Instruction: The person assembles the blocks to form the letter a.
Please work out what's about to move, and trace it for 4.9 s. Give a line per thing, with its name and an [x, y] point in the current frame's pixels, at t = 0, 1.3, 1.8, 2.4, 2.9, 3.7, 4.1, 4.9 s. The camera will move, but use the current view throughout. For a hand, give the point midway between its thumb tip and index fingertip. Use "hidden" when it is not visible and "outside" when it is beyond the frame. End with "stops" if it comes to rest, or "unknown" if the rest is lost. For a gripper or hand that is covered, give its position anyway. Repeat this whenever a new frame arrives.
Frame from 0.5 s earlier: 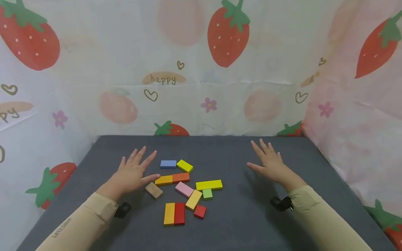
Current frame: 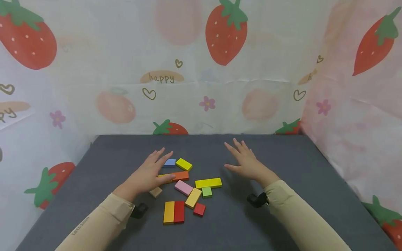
long yellow block: [209, 183] [209, 183] [211, 185] [211, 184] [211, 184] [210, 181] [217, 173] [233, 162]
small green square block: [207, 192] [207, 192] [207, 192] [207, 194] [206, 195] [208, 194] [210, 188] [228, 183]
left hand: [173, 163] [201, 183] [201, 187] [204, 189] [203, 191] [206, 191] [208, 185] [224, 178]
right hand: [221, 153] [206, 178] [208, 182] [209, 182] [210, 181] [209, 178] [216, 170] [230, 160]

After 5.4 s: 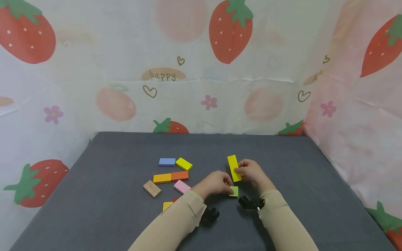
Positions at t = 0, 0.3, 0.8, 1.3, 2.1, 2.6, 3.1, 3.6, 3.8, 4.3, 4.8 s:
right hand: [231, 166] [229, 168] [229, 172] [231, 176] [230, 176] stops

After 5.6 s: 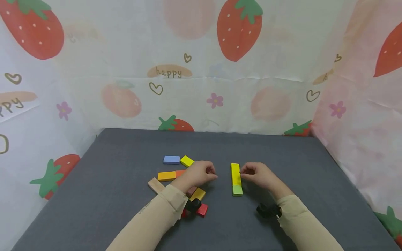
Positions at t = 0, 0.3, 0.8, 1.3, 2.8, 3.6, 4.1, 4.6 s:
pale orange-yellow block: [198, 195] [198, 195] [198, 195] [198, 195] [205, 198] [208, 190] [213, 172] [218, 160]
left hand: [213, 173] [206, 172] [199, 183] [194, 189] [204, 192] [206, 186] [211, 169] [214, 158]
right hand: [235, 172] [233, 173] [230, 177] stops

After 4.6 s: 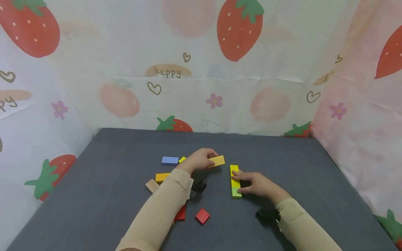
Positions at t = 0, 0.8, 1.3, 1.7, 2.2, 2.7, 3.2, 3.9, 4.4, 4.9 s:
pale orange-yellow block: [217, 161] [222, 162] stops
left hand: [213, 159] [216, 158] [216, 157] [216, 157] [218, 158] [217, 159] [216, 158] [203, 154] [189, 154] [184, 155]

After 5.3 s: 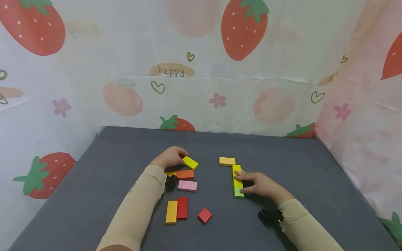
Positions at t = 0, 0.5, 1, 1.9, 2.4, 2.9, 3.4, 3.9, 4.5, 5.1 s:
short bright yellow block: [190, 162] [191, 162] [192, 160] [207, 156] [209, 160] stops
left hand: [186, 157] [186, 159] [188, 156] [202, 153] [204, 156] stops

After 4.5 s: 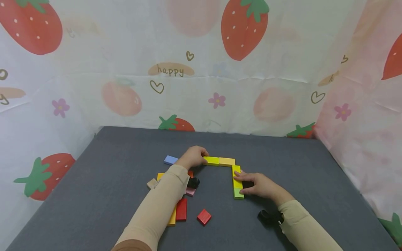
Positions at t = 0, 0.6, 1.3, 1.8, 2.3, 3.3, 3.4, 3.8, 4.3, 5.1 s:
red-orange block: [191, 174] [191, 174] [191, 174] [191, 174] [191, 174] [186, 176] [186, 176] [188, 175] [189, 173] [209, 178]
left hand: [206, 157] [206, 157] [202, 154] [193, 159] [186, 168] [184, 173] [185, 173] [188, 172] [189, 169] [207, 172]

